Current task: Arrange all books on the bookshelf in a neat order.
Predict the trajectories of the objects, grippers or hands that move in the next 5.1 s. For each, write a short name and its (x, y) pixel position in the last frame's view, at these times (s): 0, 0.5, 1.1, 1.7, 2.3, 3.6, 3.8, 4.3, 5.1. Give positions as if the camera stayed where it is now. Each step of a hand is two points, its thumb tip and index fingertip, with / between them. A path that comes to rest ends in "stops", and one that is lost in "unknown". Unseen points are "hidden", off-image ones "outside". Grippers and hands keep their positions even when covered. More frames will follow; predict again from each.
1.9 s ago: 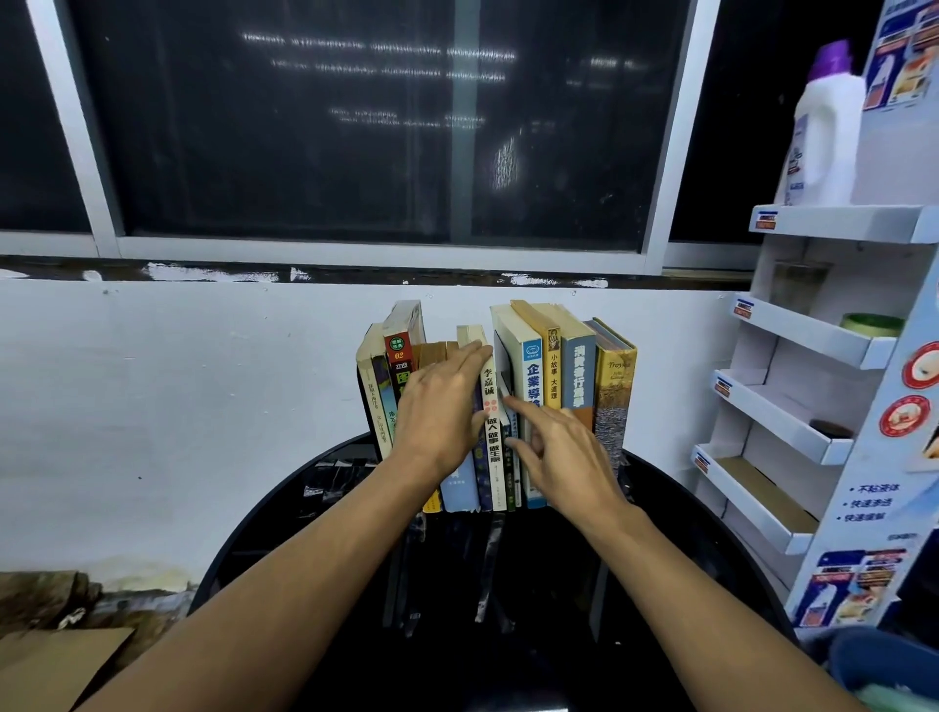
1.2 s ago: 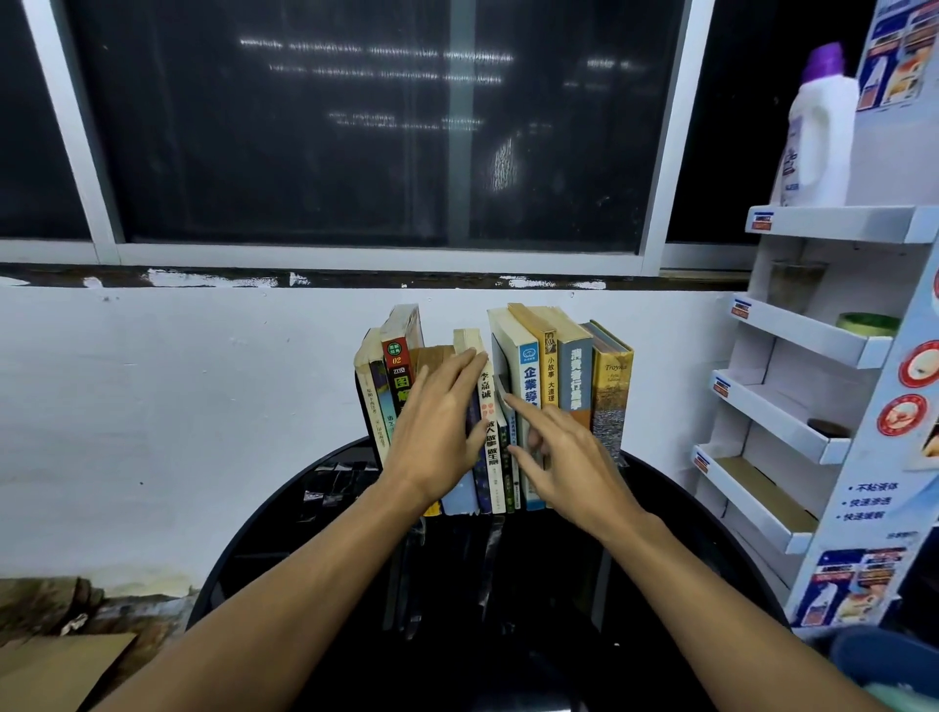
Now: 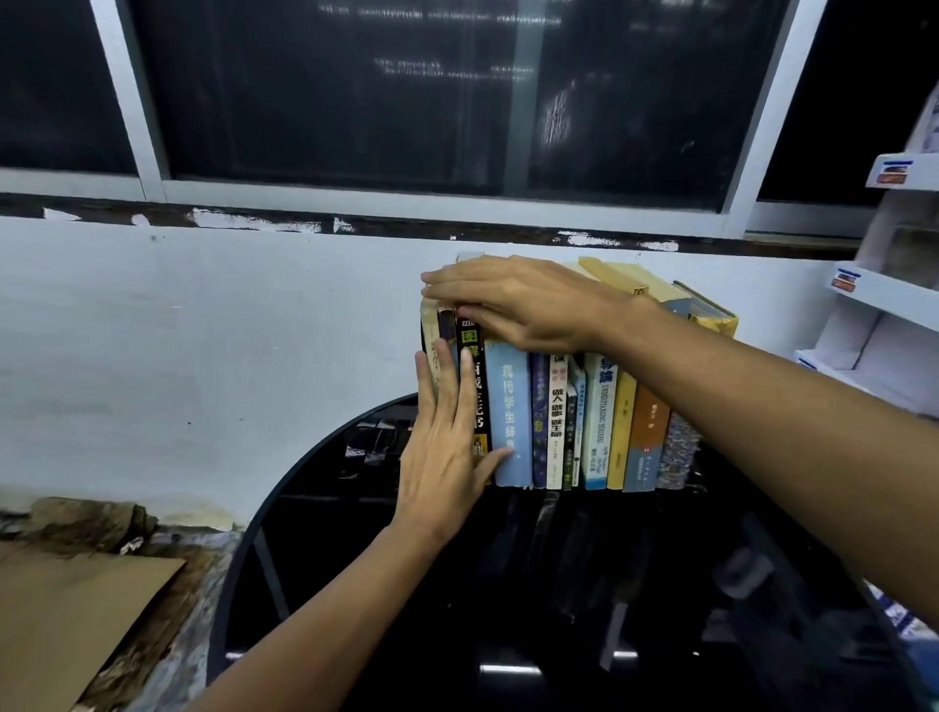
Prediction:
left hand: (515, 443)/(457, 352) (528, 449)/(479, 363) (524, 448)/(470, 365) (519, 448)/(472, 365) (515, 446)/(473, 368) (537, 448)/(507, 367) stops
right hand: (464, 307)/(431, 284) (486, 322)/(455, 282) (483, 332)/(454, 270) (480, 332)/(454, 270) (485, 349)/(450, 267) (531, 359)/(515, 302) (534, 356)/(520, 307) (542, 367)/(516, 302) (541, 361)/(515, 298)

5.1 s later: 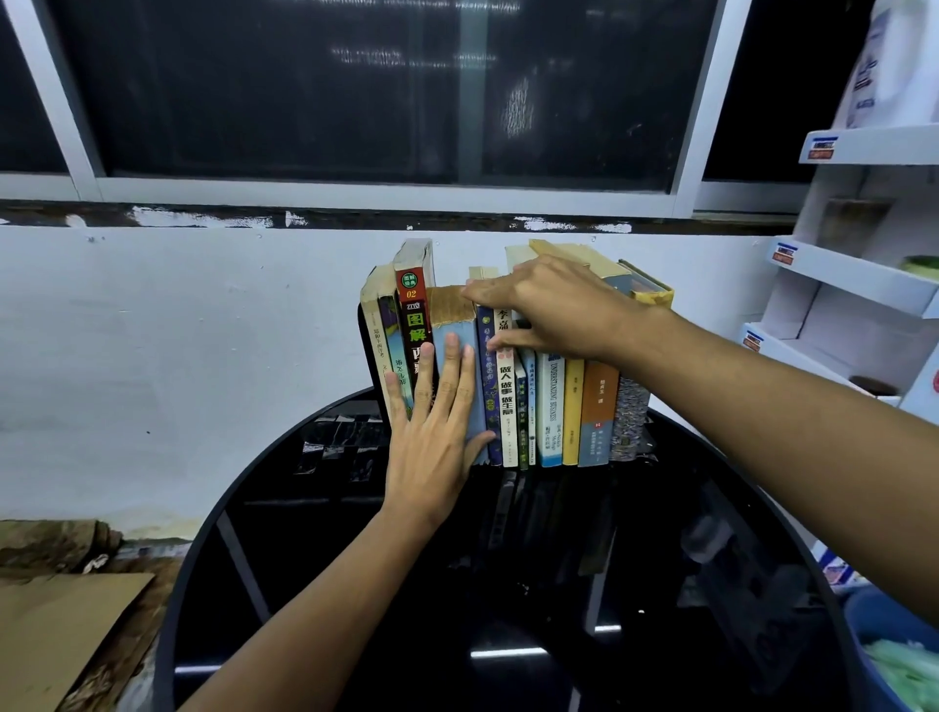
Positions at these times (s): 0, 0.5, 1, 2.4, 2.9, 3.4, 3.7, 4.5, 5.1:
left hand: (497, 429)/(461, 348) (537, 435)/(500, 346) (536, 433)/(501, 347) (540, 439)/(503, 342) (533, 434)/(500, 345) (564, 435)/(527, 344) (566, 432)/(530, 341) stops
right hand: (488, 342)/(460, 282) (522, 355)/(496, 288) (527, 359)/(499, 287) (526, 363)/(499, 281) (522, 361)/(494, 278) (558, 345)/(550, 244) (560, 342)/(555, 254) (555, 342)/(557, 261) (553, 337)/(549, 261)

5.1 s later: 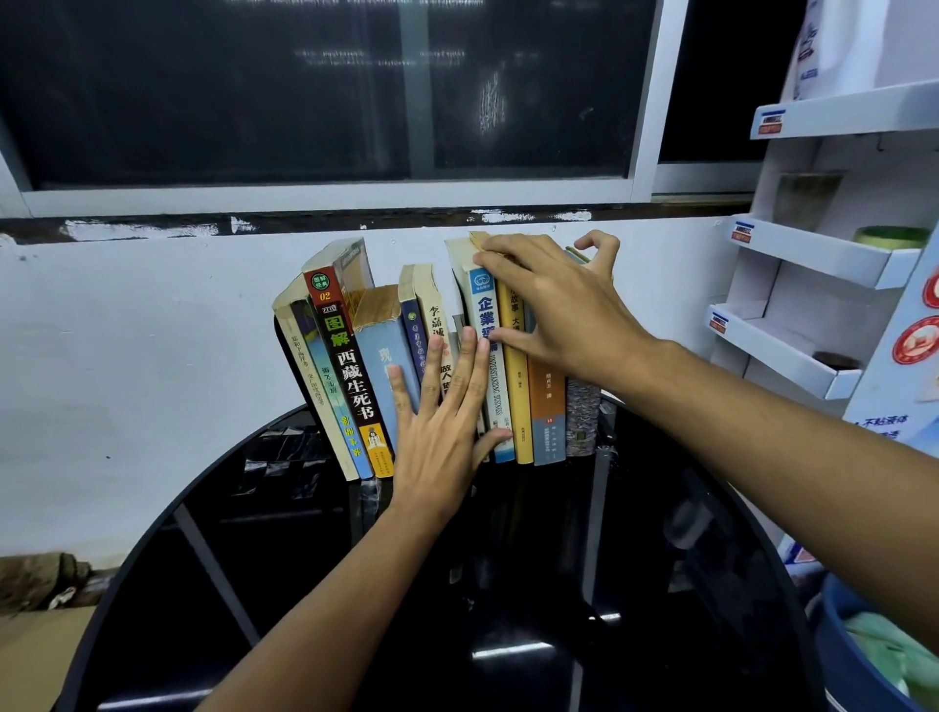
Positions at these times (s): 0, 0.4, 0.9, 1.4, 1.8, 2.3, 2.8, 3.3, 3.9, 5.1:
left hand: (514, 428)/(476, 342) (513, 426)/(476, 341) (531, 428)/(496, 342) (540, 428)/(508, 345) (539, 422)/(507, 345) (533, 423)/(509, 344) (533, 422)/(507, 346) (536, 424)/(513, 345) (579, 418)/(546, 324) (577, 410)/(547, 320)
right hand: (492, 331)/(481, 252) (492, 332)/(484, 253) (521, 333)/(499, 233) (536, 325)/(505, 237) (531, 326)/(506, 238) (530, 326)/(510, 239) (530, 326)/(510, 234) (540, 322)/(515, 230) (587, 319)/(567, 256) (585, 318)/(567, 258)

